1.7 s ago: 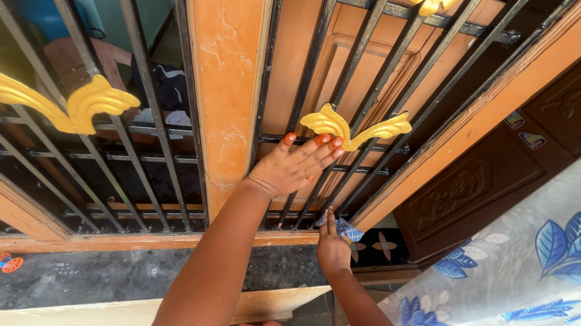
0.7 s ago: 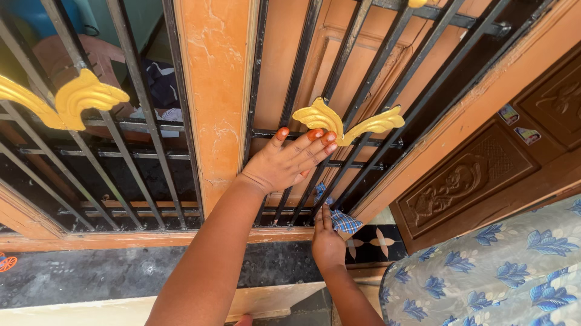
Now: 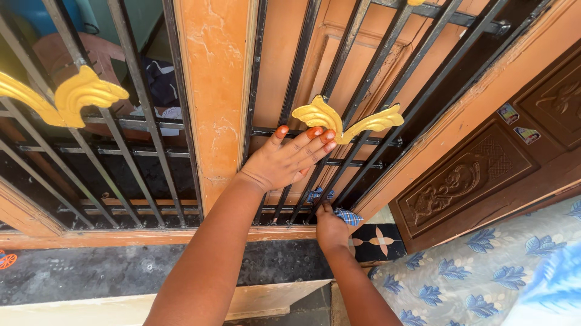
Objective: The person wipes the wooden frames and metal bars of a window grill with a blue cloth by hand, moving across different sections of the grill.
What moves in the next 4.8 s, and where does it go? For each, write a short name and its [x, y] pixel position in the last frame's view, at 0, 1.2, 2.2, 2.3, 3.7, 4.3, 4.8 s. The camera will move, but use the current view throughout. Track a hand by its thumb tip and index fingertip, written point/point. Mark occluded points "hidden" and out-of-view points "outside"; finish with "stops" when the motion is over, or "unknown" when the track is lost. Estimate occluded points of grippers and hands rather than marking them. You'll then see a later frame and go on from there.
blue checkered cloth: [343, 216] [358, 227] [371, 204] [387, 186] [345, 189] [346, 190] [324, 197]
left hand: [310, 159]/[333, 140] [310, 156]/[332, 138] [311, 156]/[333, 135] [312, 156]/[334, 137] [310, 159]/[333, 141] [313, 160]/[336, 140] [312, 197]/[311, 186]
right hand: [325, 219]/[323, 203] [335, 224]/[339, 205] [354, 218]/[347, 204] [367, 197]/[367, 180] [345, 192]/[351, 193] [348, 192]/[355, 198] [313, 221]/[323, 207]

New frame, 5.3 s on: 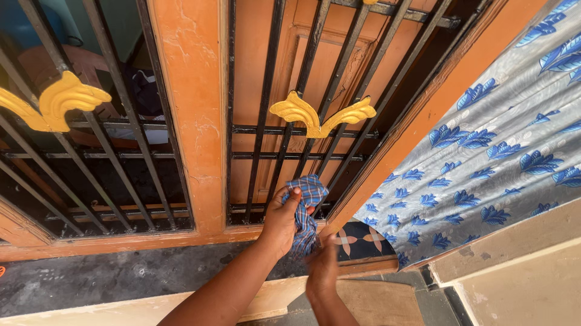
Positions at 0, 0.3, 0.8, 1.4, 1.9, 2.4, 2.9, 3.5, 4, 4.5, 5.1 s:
blue checkered cloth: [307, 206] [313, 213] [291, 222] [345, 168] [342, 173] [315, 208] [333, 183] [330, 187] [300, 213] [316, 184] [309, 197]
left hand: [298, 189]/[304, 189] [306, 205]/[308, 202] [291, 203]/[294, 199] [310, 170]/[308, 148] [295, 141]/[305, 111] [294, 142]/[303, 112] [295, 141]/[299, 113] [295, 142]/[297, 113] [297, 145]/[299, 115] stops
right hand: [333, 234]/[323, 228] [342, 210]/[312, 203] [293, 241]/[292, 214] [343, 186]/[349, 163] [339, 187]/[342, 169] [314, 214]/[316, 206] [327, 186]/[344, 175] [328, 197]/[342, 182] [296, 215]/[304, 204] [309, 187]/[322, 178] [304, 195]/[318, 193]

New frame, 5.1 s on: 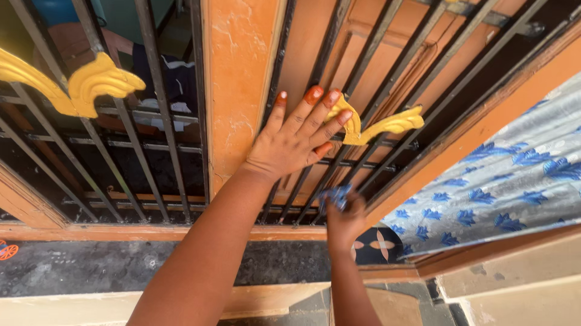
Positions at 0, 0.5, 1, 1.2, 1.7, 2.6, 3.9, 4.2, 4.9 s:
blue checkered cloth: [334, 198] [328, 207] [327, 172] [312, 202] [325, 177] [326, 179] [283, 199] [292, 184] [304, 163]
left hand: [334, 144]/[346, 114] [335, 143]/[351, 112] [331, 142]/[341, 113] [332, 143]/[341, 113] [331, 139]/[341, 112] [331, 145]/[343, 116] [310, 147]/[329, 113] [310, 145]/[330, 113] [304, 143]/[327, 112]
right hand: [329, 196]/[344, 195] [322, 211]/[332, 207] [321, 189]/[329, 170] [308, 211]/[318, 199] [321, 177]/[342, 168] [323, 182]/[342, 174] [282, 203]/[297, 193] [294, 188]/[307, 179] [281, 183]/[281, 168]

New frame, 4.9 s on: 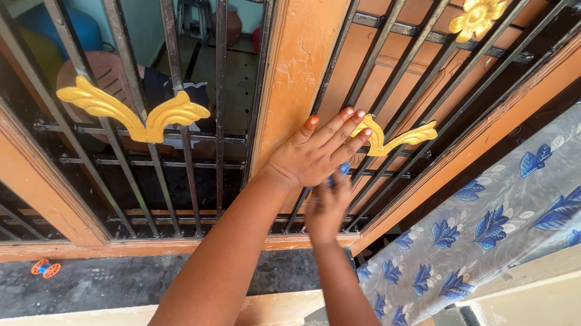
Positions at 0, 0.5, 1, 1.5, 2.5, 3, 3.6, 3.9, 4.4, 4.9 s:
blue checkered cloth: [340, 171] [293, 215] [300, 201] [298, 202] [394, 190] [378, 190] [366, 198] [394, 184] [337, 247] [290, 206]
left hand: [347, 154]/[368, 127] [354, 156]/[364, 125] [351, 153]/[353, 131] [352, 156]/[352, 132] [344, 155]/[349, 134] [342, 152]/[352, 129] [343, 152]/[354, 129] [343, 150]/[353, 129] [351, 154]/[356, 134] [348, 155]/[357, 135]
right hand: [319, 189]/[320, 176] [291, 216]/[296, 216] [296, 197]/[310, 192] [296, 200]/[303, 193] [382, 207]/[384, 189] [382, 212]/[379, 195] [374, 227]/[364, 207] [396, 200]/[389, 181] [341, 246]/[346, 243] [287, 214]/[292, 192]

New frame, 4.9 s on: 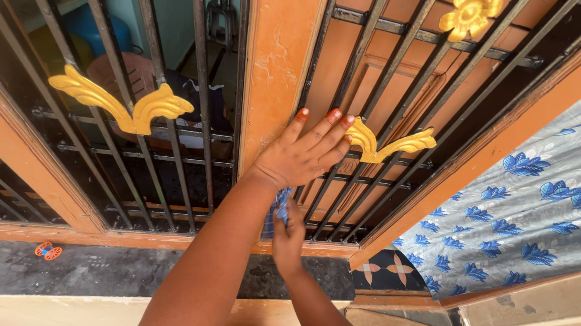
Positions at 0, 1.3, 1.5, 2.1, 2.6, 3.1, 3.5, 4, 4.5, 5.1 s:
blue checkered cloth: [280, 207] [271, 221] [274, 199] [274, 202] [276, 206] [279, 203] [277, 206] [302, 234] [399, 186] [383, 190]
left hand: [335, 158]/[345, 137] [330, 154]/[347, 137] [326, 145]/[347, 131] [296, 115]/[297, 79] [293, 115]/[279, 73] [291, 130]/[272, 88] [291, 133]/[279, 92] [276, 135]/[302, 107] [283, 137]/[295, 104] [279, 140]/[292, 108]
right hand: [276, 215]/[283, 194] [248, 231]/[270, 201] [261, 210]/[282, 178] [264, 212]/[279, 182] [271, 215]/[281, 184] [270, 214]/[283, 183] [264, 212]/[281, 186] [309, 238]/[310, 221] [391, 212]/[402, 182] [383, 208]/[393, 178]

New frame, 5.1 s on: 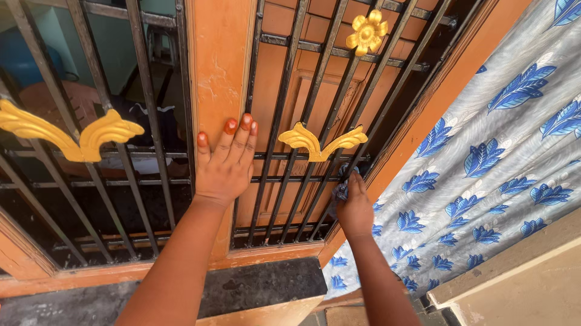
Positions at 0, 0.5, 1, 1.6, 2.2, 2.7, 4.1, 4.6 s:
blue checkered cloth: [344, 185] [354, 193] [346, 191] [347, 194] [333, 192] [332, 193] [334, 210] [313, 191]
right hand: [347, 200]/[351, 173] [353, 195]/[365, 179] [349, 194]/[350, 171] [351, 201]/[355, 175] [331, 206]/[338, 173] [338, 198]/[339, 172] [325, 214]/[331, 192] [315, 200]/[319, 175]

